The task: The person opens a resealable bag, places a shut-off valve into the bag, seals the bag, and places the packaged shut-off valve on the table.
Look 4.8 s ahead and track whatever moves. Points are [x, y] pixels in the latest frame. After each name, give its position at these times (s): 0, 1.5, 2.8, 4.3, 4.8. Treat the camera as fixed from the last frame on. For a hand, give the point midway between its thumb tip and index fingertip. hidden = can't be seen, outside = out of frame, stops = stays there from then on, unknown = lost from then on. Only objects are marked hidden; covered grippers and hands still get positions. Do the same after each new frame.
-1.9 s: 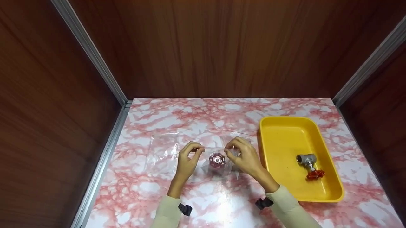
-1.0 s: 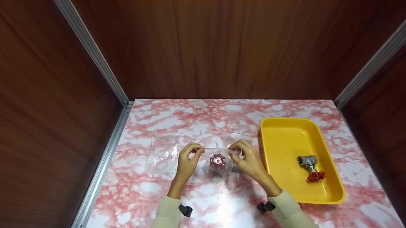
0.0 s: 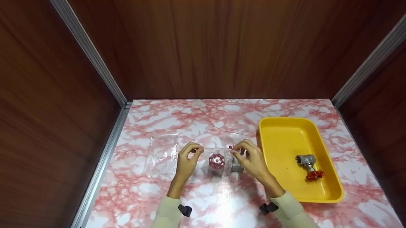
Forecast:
red-handled valve packed in clear bag: [216, 163] [217, 161] [216, 162] [210, 158] [207, 156]
left hand: [206, 147] [207, 145] [217, 159] [210, 150] [207, 147]
right hand: [236, 149] [226, 160] [225, 160] [218, 151] [215, 148]

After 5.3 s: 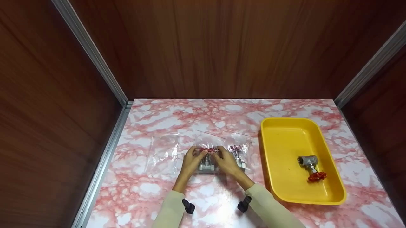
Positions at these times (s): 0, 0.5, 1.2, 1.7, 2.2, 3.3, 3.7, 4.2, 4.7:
left hand: [208, 147] [208, 148] [206, 148] [206, 148] [202, 147] [174, 147] [165, 149] [159, 150] [156, 150]
right hand: [215, 149] [216, 147] [218, 146] [218, 145] [218, 146] [195, 154] [190, 155] [186, 154] [186, 153]

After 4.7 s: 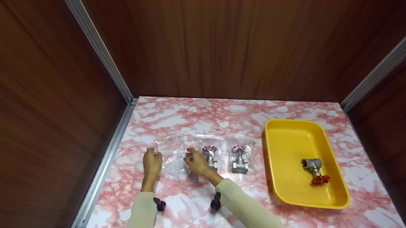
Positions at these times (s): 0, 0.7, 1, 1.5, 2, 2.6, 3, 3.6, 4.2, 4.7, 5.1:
clear resealable bag: [174, 154] [175, 155] [176, 155] [183, 154] [195, 152] [215, 151] [223, 151] [228, 156] [229, 166] [227, 167] [224, 167]
left hand: [160, 148] [163, 148] [167, 147] [173, 143] [186, 141] [206, 140] [213, 140] [218, 142] [227, 147] [228, 144] [235, 152]
right hand: [189, 152] [192, 151] [193, 152] [199, 150] [212, 146] [232, 145] [240, 146] [245, 147] [244, 148] [246, 153] [240, 156]

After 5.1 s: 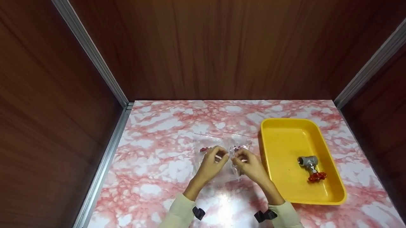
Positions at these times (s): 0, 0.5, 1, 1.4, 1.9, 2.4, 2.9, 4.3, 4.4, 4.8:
clear resealable bag: [221, 168] [218, 169] [220, 170] [219, 172] [216, 173] [215, 175] [214, 176] [210, 177] stops
left hand: [232, 152] [230, 156] [226, 159] [220, 157] [218, 157] [223, 162] [223, 166] [219, 163] stops
right hand: [237, 157] [232, 159] [235, 158] [239, 156] [240, 157] [236, 159] [237, 157] [282, 144] [287, 143] [299, 144]

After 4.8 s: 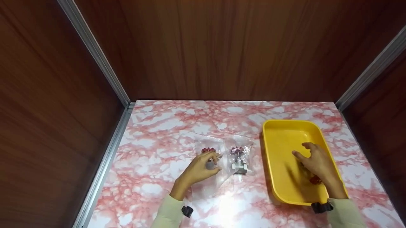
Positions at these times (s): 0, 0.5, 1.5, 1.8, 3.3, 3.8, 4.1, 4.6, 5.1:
metal shut-off valve with red handle: [313, 172] [311, 169] [311, 168] [311, 168] [309, 163] [305, 160] [302, 159] [294, 156] [288, 154]
right hand: [301, 145] [312, 151] [307, 165] [306, 167] [303, 162] [302, 157] [299, 154] [292, 151] [284, 151]

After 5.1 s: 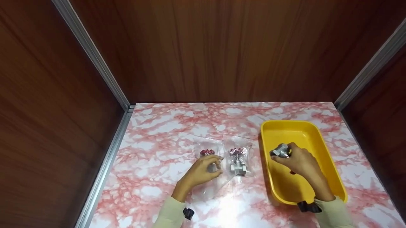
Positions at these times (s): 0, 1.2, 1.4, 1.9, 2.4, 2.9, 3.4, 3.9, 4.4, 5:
metal shut-off valve with red handle: [284, 155] [253, 157] [250, 159] [242, 163] [238, 170] stops
left hand: [223, 169] [226, 168] [226, 168] [226, 169] [228, 172] [228, 174] [228, 176] [229, 176] [230, 176] [232, 179]
right hand: [281, 152] [253, 157] [250, 157] [243, 165] [240, 170] [238, 172] [241, 174] [237, 174] stops

